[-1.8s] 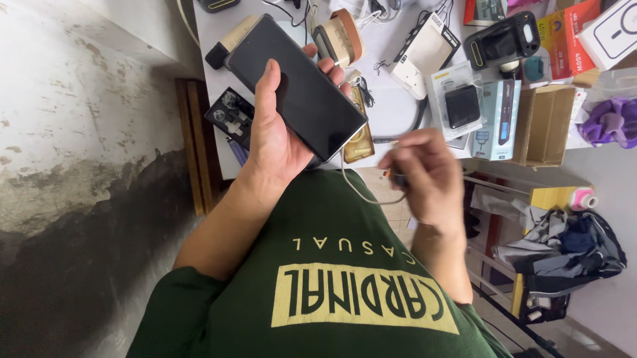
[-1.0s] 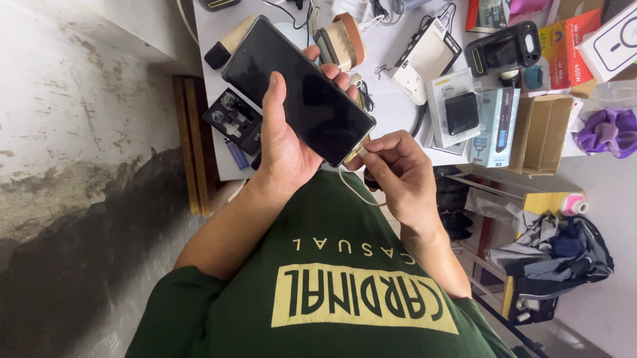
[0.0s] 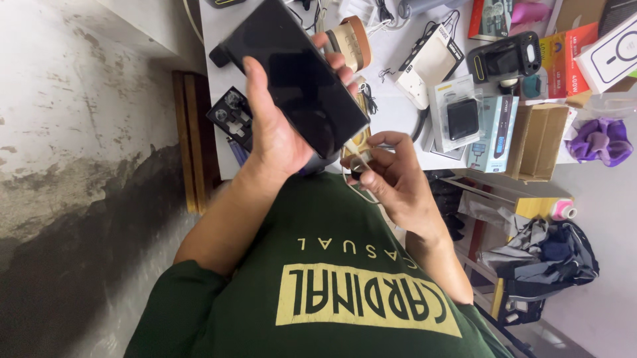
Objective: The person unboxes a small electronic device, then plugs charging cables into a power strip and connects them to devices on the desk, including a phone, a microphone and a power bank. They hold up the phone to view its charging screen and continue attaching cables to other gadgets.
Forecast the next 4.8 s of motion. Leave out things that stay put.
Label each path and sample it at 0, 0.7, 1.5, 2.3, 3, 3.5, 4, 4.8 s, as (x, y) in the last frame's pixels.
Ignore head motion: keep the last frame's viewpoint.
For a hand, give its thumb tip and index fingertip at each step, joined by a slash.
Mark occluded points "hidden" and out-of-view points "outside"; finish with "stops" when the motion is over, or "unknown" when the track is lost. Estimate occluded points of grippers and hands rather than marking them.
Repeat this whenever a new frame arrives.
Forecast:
smartphone: (297, 78) (264, 68) (265, 66) (191, 64) (123, 134) (163, 145) (169, 137) (192, 127)
white charging cable: (358, 193) (353, 184) (356, 190) (304, 185) (262, 212) (275, 198) stops
black box of clip-on microphones: (233, 116) (233, 116) (233, 116) (233, 116) (233, 116) (175, 139) (192, 121) (136, 116)
left hand: (239, 60)/(321, 45) (196, 56)/(288, 31) (179, 61)/(295, 33) (76, 61)/(202, 47) (51, 133)/(129, 101) (119, 132)/(171, 123) (127, 124)/(173, 116) (171, 105)/(184, 103)
right hand: (363, 176)/(369, 143) (359, 192)/(355, 182) (364, 191)/(359, 190) (309, 212)/(298, 189) (265, 217)/(250, 193) (215, 169)/(212, 132) (226, 152)/(217, 107) (216, 149)/(231, 87)

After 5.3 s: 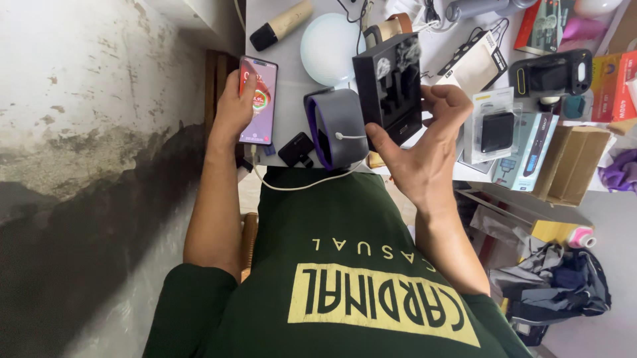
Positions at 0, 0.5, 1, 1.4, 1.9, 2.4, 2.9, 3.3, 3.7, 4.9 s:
smartphone: (258, 100) (265, 94) (269, 93) (270, 93) (273, 87) stops
black box of clip-on microphones: (390, 89) (388, 99) (386, 103) (390, 102) (426, 103) (431, 110) (404, 80) (275, 14) (255, 17) (269, 10)
beige handheld microphone: (282, 25) (282, 25) (282, 25) (282, 25) (282, 25) (283, 25) (268, 18) (225, 77) (217, 92) (231, 77)
left hand: (252, 75)/(250, 72) (255, 71)/(245, 63) (261, 78)/(248, 70) (265, 81)/(249, 73) (265, 75)/(244, 55) (277, 48)/(267, 17) (263, 41)/(248, 15) (234, 94)/(210, 82) (227, 107)/(203, 99) (244, 97)/(215, 78)
right hand: (370, 127)/(437, 95) (364, 137)/(431, 101) (363, 140)/(431, 101) (369, 140)/(437, 104) (399, 131)/(469, 108) (406, 136)/(470, 116) (390, 112)/(448, 70) (297, 41)/outside (274, 39)/outside (293, 32)/(291, 1)

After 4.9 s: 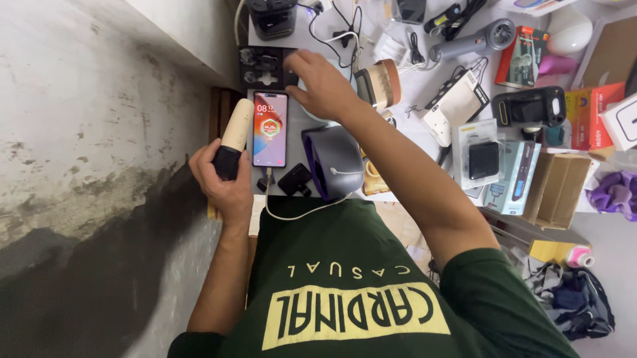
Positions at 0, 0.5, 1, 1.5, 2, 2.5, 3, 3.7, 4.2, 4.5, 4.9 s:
black box of clip-on microphones: (268, 68) (277, 80) stops
beige handheld microphone: (234, 137) (291, 139) (379, 141) (391, 160) (370, 170) (370, 171) (369, 169) (366, 166) (378, 157) stops
thin black charging cable: hidden (379, 159) (379, 159) (379, 159) (379, 159) (379, 159) (379, 155) (402, 169) (409, 177) (410, 176) (404, 179)
small bundled black cable: hidden (401, 141) (401, 141) (408, 148) (428, 160) (438, 168) (450, 179) stops
left hand: (246, 155)/(219, 142) (298, 156)/(274, 134) (375, 163)/(361, 137) (385, 179)/(375, 150) (355, 169)/(354, 145) (353, 164)/(359, 147) (351, 163)/(356, 144) (347, 159)/(352, 140) (360, 152)/(365, 133) (363, 155)/(369, 132) (357, 151)/(368, 133)
right hand: (291, 92)/(289, 67) (413, 156)/(413, 153) (410, 180)/(415, 176) (408, 154)/(414, 149) (425, 168)/(429, 165) (428, 173)/(433, 169) (379, 184)/(376, 173) (442, 183)/(441, 177) (448, 201)/(451, 194) (435, 204)/(438, 196) (432, 205)/(435, 198)

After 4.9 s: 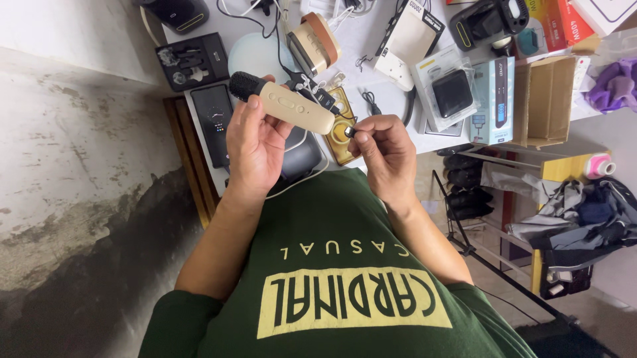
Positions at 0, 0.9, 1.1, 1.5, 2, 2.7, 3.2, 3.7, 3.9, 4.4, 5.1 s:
beige handheld microphone: (282, 102) (285, 105) (284, 106) (288, 104) (288, 103) (288, 101) (286, 103) (285, 102) (285, 102) (287, 100) (320, 102)
thin black charging cable: (350, 121) (347, 129) (346, 129) (346, 129) (345, 128) (346, 125) (341, 126) (340, 124) (339, 125) (339, 124) (360, 138)
left hand: (251, 101)/(268, 79) (266, 109)/(265, 81) (268, 110)/(265, 80) (273, 107)/(270, 77) (269, 104)/(273, 80) (262, 97)/(274, 83) (260, 94)/(274, 88) (269, 97)/(269, 85) (272, 98)/(269, 84) (277, 96)/(272, 83) (320, 113)/(305, 79)
right hand: (360, 136)/(361, 128) (352, 138)/(350, 129) (350, 139)/(348, 129) (353, 136)/(351, 129) (352, 136)/(351, 128) (352, 136)/(353, 125) (344, 139)/(349, 133) (342, 136)/(347, 129) (342, 136)/(346, 130) (340, 136)/(344, 128) (329, 137)/(342, 95)

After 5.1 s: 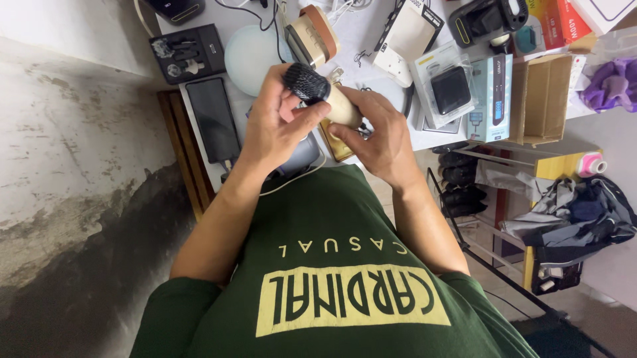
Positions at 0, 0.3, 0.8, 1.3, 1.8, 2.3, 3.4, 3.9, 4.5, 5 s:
beige handheld microphone: (323, 96) (380, 81) (349, 108) (345, 106) (347, 111) stops
thin black charging cable: (364, 132) (356, 152) (338, 118) (359, 154) stops
black power bank: (451, 89) (451, 89) (451, 89) (451, 89) (451, 89) (451, 89) (447, 89) (447, 88) (453, 93) (466, 91)
left hand: (322, 108)/(308, 73) (312, 102)/(303, 73) (309, 104)/(309, 91) (314, 106)/(314, 95) (315, 108)/(315, 97) (316, 110)/(316, 100) (322, 119)/(319, 106) stops
right hand: (331, 132)/(344, 90) (368, 106)/(367, 103) (346, 129)/(361, 120) (343, 131)/(358, 120) (359, 120)/(379, 103) (448, 96)/(469, 72) (457, 105)/(445, 66) (453, 103)/(453, 65) (462, 98)/(458, 81) (475, 102)/(476, 78)

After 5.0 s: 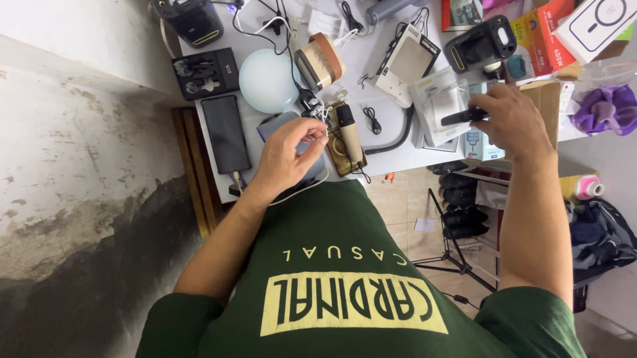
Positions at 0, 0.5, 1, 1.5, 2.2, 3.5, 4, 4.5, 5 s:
small bundled black cable: (372, 120) (372, 120) (372, 120) (372, 120) (372, 120) (378, 123) (371, 137) (350, 142) (359, 151)
black power bank: (464, 116) (455, 122) (374, 158) (335, 169) (252, 116) (276, 123) (325, 190) (332, 192) (334, 196)
left hand: (323, 139)/(322, 130) (311, 137)/(313, 131) (330, 160)/(327, 137) (323, 169)/(322, 143) (225, 90)/(252, 92) (254, 83)/(270, 92) (341, 154)/(339, 143) (350, 158)/(348, 143) (354, 165)/(354, 152)
right hand: (473, 127)/(473, 105) (450, 133)/(467, 115) (394, 154)/(380, 139) (368, 184)/(357, 159) (381, 146)/(378, 146) (385, 130)/(381, 125) (375, 156)/(378, 141) (356, 170)/(362, 156) (368, 160)/(371, 153)

